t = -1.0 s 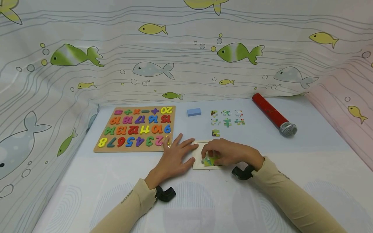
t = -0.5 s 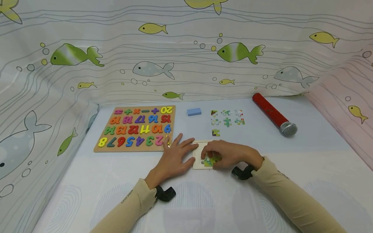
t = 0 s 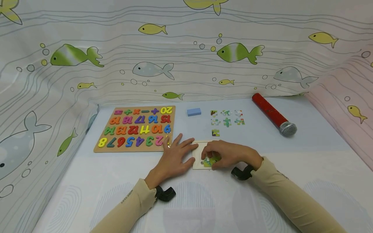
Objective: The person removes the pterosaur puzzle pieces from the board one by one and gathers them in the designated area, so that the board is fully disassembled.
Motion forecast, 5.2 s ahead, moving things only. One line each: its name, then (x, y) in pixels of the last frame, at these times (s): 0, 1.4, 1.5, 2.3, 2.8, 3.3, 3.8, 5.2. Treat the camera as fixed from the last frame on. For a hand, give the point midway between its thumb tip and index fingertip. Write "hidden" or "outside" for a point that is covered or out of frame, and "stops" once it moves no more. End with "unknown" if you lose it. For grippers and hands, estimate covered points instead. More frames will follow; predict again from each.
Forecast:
green jigsaw edge piece: (207, 162) (222, 137) (223, 137) (228, 133) stops
right hand: (205, 165) (219, 138) (220, 137) (226, 134) (225, 133) (224, 133) (213, 153) (213, 166)

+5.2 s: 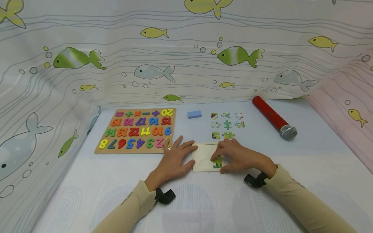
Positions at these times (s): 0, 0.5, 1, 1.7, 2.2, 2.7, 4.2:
green jigsaw corner piece: (217, 164) (217, 163) (217, 163) (220, 153) (226, 141) (235, 136) (242, 135)
right hand: (213, 169) (213, 168) (213, 167) (216, 156) (222, 144) (231, 138) (238, 137)

